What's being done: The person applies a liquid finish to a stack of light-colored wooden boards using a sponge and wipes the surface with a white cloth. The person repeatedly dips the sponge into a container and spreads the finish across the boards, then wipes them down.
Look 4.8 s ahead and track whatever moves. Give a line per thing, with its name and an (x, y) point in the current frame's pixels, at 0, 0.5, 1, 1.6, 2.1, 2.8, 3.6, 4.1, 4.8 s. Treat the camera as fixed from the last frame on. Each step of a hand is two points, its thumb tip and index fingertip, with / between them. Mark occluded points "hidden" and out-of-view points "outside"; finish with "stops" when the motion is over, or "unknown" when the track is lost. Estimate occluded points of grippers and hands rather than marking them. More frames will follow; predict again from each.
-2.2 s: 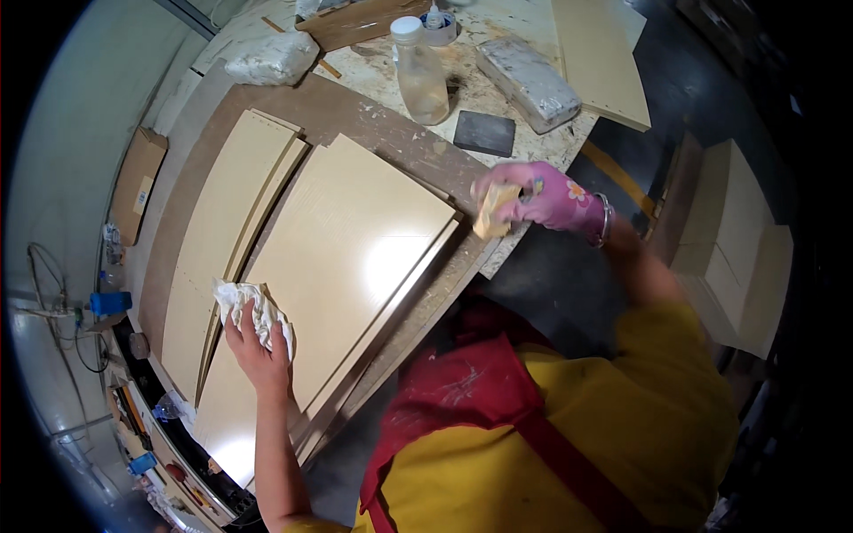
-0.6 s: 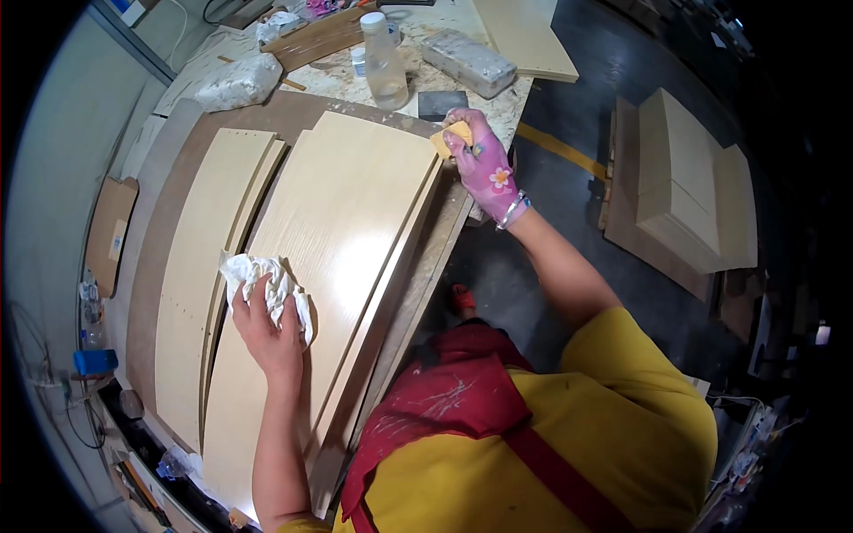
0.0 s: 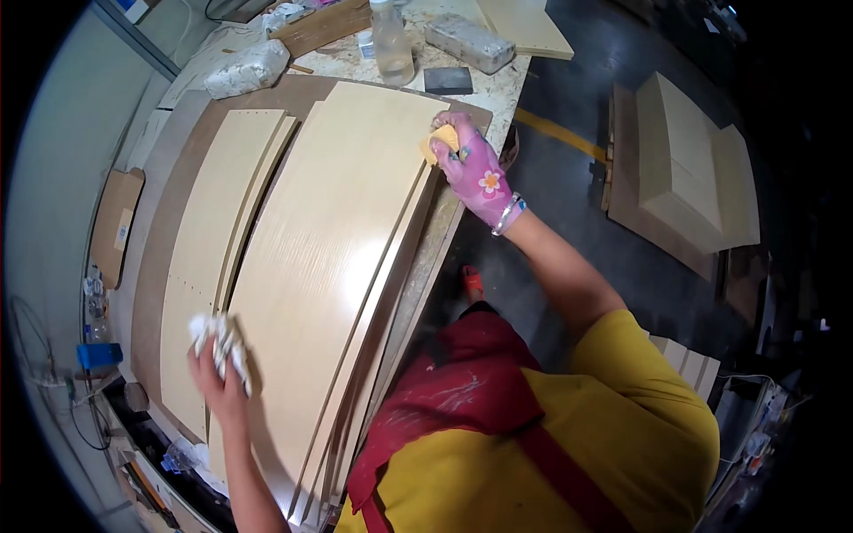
yellow sponge: (440, 143) (362, 305) (346, 324) (329, 434) (331, 449) (335, 468) (309, 461) (311, 466) (314, 480)
crumpled white cloth: (220, 346) (216, 410) (216, 403) (198, 423) (217, 434) stops
left hand: (225, 359)/(215, 338) (223, 415)/(205, 399) (223, 409)/(204, 394) (209, 428)/(190, 408) (221, 436)/(199, 417) (219, 436)/(197, 421) unknown
right hand: (436, 144)/(438, 126) (357, 314)/(347, 295) (354, 338)/(335, 318) (326, 438)/(324, 417) (304, 515)/(281, 510) (334, 469)/(326, 455) (322, 461)/(299, 460) (323, 466)/(301, 466) (308, 489)/(299, 457)

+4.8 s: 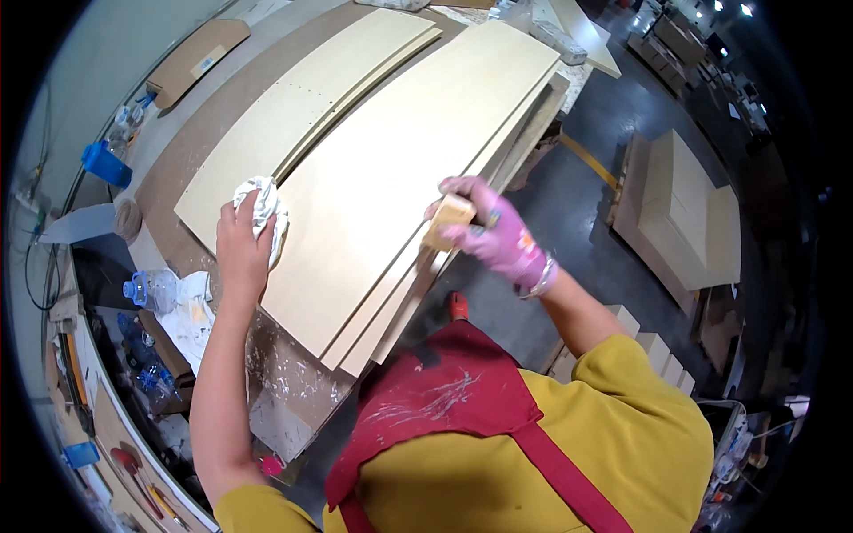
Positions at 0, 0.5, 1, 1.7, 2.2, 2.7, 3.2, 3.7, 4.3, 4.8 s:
yellow sponge: (449, 221) (376, 117) (289, 371) (255, 331) (195, 241) (209, 248) (240, 204) (327, 106) (419, 37) (474, 40)
crumpled white cloth: (263, 213) (380, 204) (408, 209) (383, 184) (378, 184) (355, 230) (359, 232) (343, 227) (294, 272) (286, 271)
left hand: (270, 218)/(256, 192) (394, 212)/(383, 179) (411, 187)/(394, 184) (402, 202)/(385, 163) (412, 202)/(388, 163) (380, 242)/(355, 201) (382, 243)/(356, 205) (360, 243)/(339, 206) (296, 267)/(266, 248) (283, 260)/(253, 247)
right hand: (443, 226)/(441, 191) (377, 97)/(352, 104) (297, 369)/(276, 387) (260, 325)/(251, 356) (205, 240)/(183, 247) (219, 253)/(205, 238) (251, 211)/(237, 197) (338, 117)/(334, 105) (425, 42)/(428, 45) (480, 13)/(481, 12)

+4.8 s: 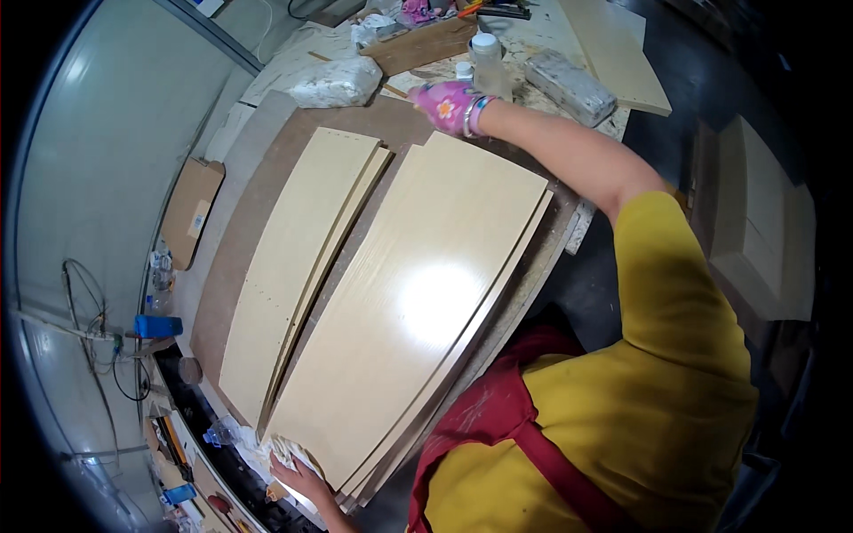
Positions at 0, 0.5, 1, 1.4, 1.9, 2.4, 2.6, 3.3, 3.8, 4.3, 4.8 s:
yellow sponge: (397, 207) (475, 176) (477, 170) (452, 190) (424, 324) (498, 311) (594, 259) (652, 188) (680, 152) (546, 168) (429, 306)
crumpled white cloth: (295, 465) (382, 236) (271, 430) (235, 441) (397, 330) (444, 301) (528, 238) (596, 176) (622, 138) (500, 188) (310, 427)
light wooden board: (400, 298) (400, 298) (400, 298) (400, 298) (400, 298) (354, 289) (342, 287) (370, 350) (369, 384) (384, 332) (376, 345)
left hand: (291, 459)/(270, 453) (395, 234)/(371, 215) (268, 431)/(258, 420) (209, 439)/(216, 425) (337, 329)/(344, 287) (276, 361)/(268, 356) (274, 409)/(252, 404) (324, 427)/(300, 429) (351, 454)/(345, 453) (429, 416)/(390, 392) (313, 429)/(287, 415)
right hand: (413, 115)/(419, 107) (479, 160)/(467, 148) (475, 160)/(471, 144) (460, 177)/(450, 179) (433, 306)/(404, 298) (515, 297)/(473, 277) (593, 239)/(564, 210) (632, 190)/(633, 167) (618, 153)/(609, 141) (547, 170)/(526, 160) (419, 284)/(391, 296)

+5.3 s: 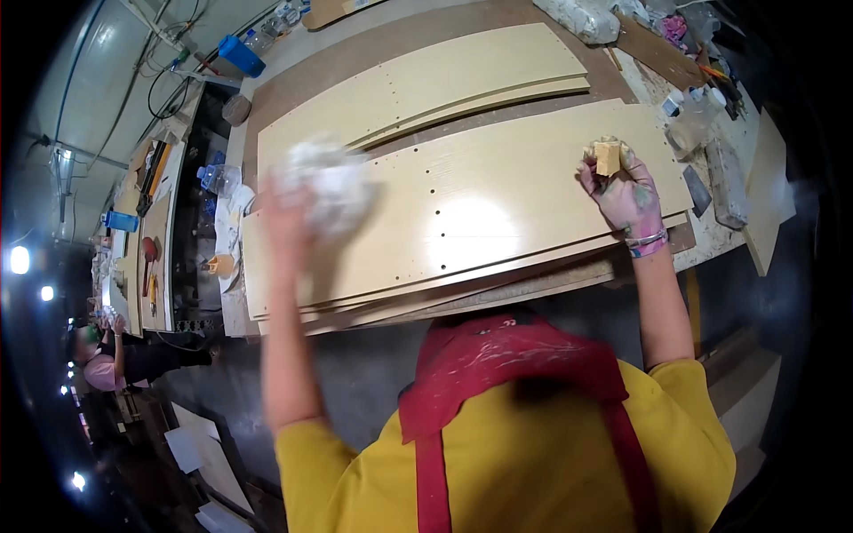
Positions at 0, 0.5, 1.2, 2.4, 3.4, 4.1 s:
yellow sponge: (608, 159) (603, 161) (417, 130) (213, 249) (220, 251) (221, 250)
crumpled white cloth: (327, 187) (222, 263) (384, 185) stops
left hand: (307, 197)/(293, 178) (214, 263)/(200, 258) (267, 263)/(255, 245) (203, 268)/(206, 271) (197, 276)/(198, 279) (196, 268)/(196, 271)
right hand: (623, 151)/(602, 139) (622, 149)/(595, 139) (418, 113)/(397, 99) (213, 254)/(215, 242) stops

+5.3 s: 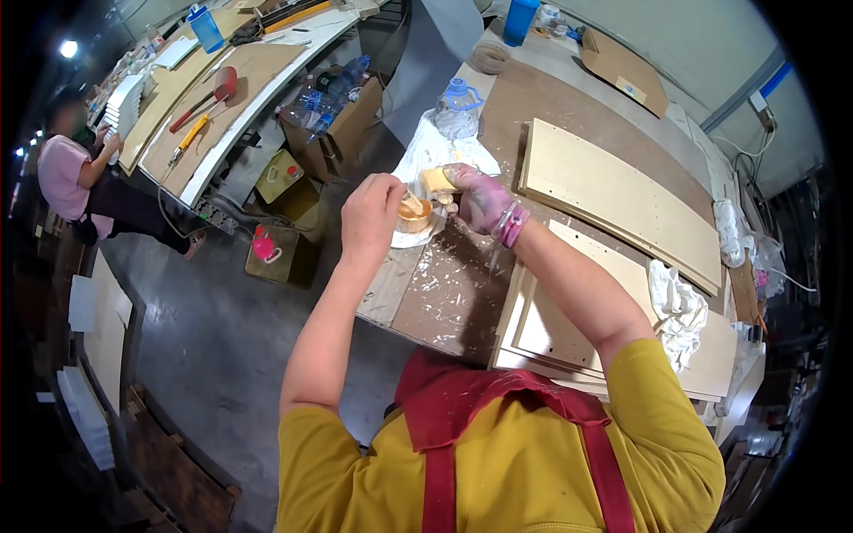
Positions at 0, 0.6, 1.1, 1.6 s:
yellow sponge: (439, 180) (473, 189) (618, 196) (674, 233)
crumpled white cloth: (676, 312) (676, 312) (676, 312) (660, 327)
left hand: (401, 189)/(395, 191) (392, 187)/(385, 177) (628, 342)/(632, 310) (662, 351)/(660, 329)
right hand: (448, 171)/(437, 172) (483, 180)/(469, 186) (637, 196)/(614, 185) (687, 233)/(664, 210)

